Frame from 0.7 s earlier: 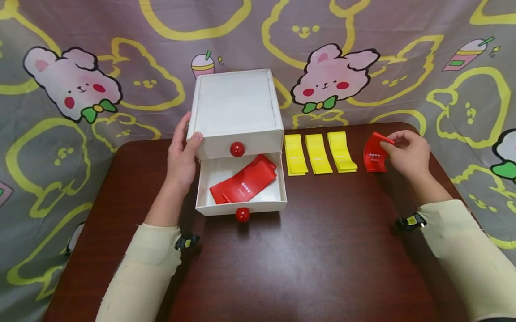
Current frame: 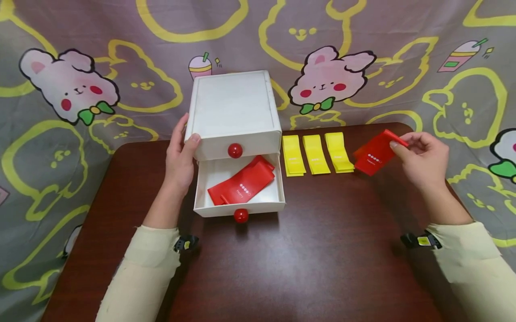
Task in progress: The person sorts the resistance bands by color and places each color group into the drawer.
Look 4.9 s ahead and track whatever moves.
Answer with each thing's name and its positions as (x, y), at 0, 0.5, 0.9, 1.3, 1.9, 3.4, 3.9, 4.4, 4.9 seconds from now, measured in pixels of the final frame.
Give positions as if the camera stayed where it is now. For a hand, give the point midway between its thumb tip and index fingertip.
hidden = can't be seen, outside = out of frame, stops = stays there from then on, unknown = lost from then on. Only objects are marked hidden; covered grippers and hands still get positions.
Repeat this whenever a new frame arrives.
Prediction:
red resistance band: (377, 152) (355, 144) (322, 145) (289, 151) (244, 176) (249, 182) (252, 179) stops
right hand: (397, 139) (376, 131) (348, 128) (312, 134) (256, 160) (264, 167) (275, 182) (265, 213) (251, 219)

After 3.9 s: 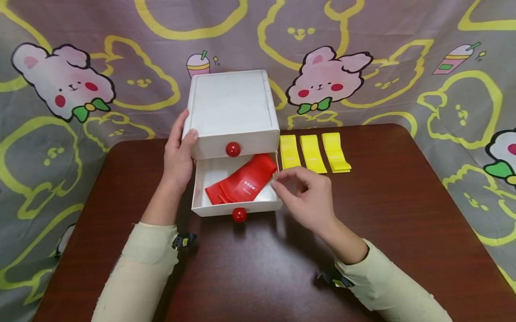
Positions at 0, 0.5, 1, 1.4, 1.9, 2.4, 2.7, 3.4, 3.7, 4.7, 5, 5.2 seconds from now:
white middle drawer with red knob: (237, 188) (237, 188) (237, 188) (238, 187) (237, 185) (236, 180) (237, 177) (236, 170) (236, 167) stops
right hand: (273, 181) (262, 211) (249, 218) (242, 218) (241, 214) (241, 202) (240, 195) (240, 178) (240, 173) (240, 181) stops

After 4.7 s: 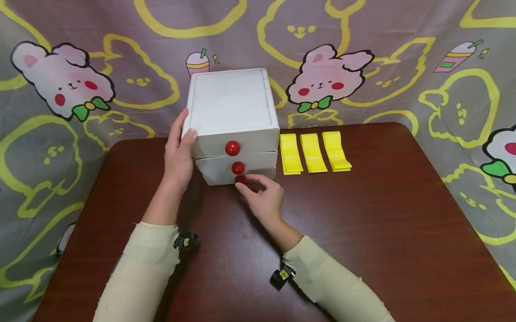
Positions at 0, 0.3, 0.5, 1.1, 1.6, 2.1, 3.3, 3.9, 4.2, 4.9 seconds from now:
white bottom drawer with red knob: (238, 179) (237, 178) (237, 178) (237, 178) (239, 182) (239, 187) (241, 200) stops
right hand: (240, 180) (240, 181) (239, 181) (239, 181) (239, 189) (240, 201) (243, 229) (255, 237) (275, 224) (300, 143)

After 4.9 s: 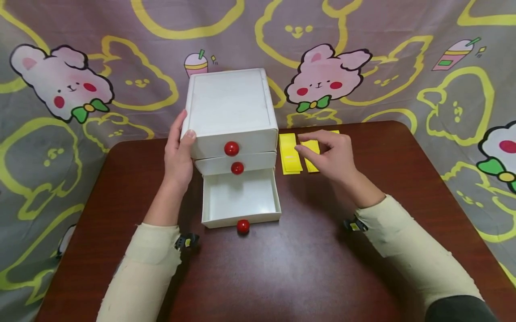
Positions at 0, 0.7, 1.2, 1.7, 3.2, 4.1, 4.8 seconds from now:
yellow resistance band: (289, 154) (289, 154) (289, 154) (289, 154) (291, 155) (302, 151) (279, 167)
right hand: (299, 143) (295, 116) (292, 125) (291, 134) (298, 143) (320, 142) (301, 158)

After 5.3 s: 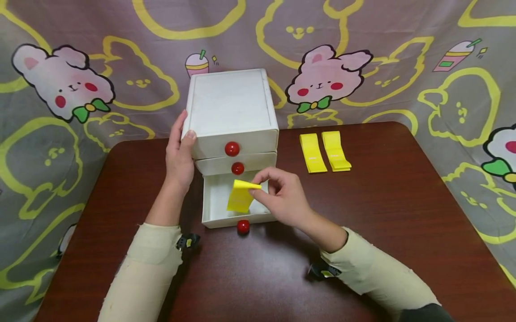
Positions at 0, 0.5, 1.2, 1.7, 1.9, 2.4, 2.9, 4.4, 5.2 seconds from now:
yellow resistance band: (241, 195) (226, 202) (240, 198) (244, 198) (245, 198) (249, 197) stops
right hand: (252, 188) (236, 198) (248, 190) (254, 187) (257, 187) (262, 182) (282, 170) (311, 133) (311, 137)

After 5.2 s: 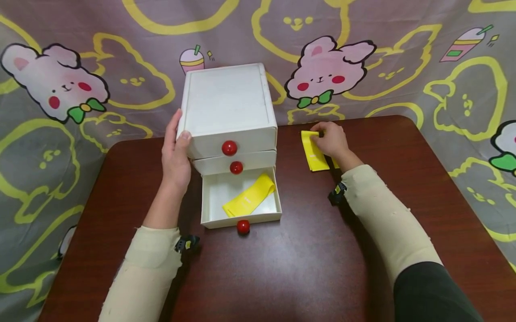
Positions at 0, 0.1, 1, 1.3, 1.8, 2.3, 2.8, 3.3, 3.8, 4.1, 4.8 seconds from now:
yellow resistance band: (313, 151) (313, 151) (315, 150) (316, 150) (315, 146) (313, 144) (306, 149) (274, 173) (224, 200) (225, 203) (237, 200)
right hand: (312, 133) (313, 134) (323, 135) (325, 135) (330, 132) (333, 132) (327, 137) (291, 162) (236, 190) (233, 193) (249, 187)

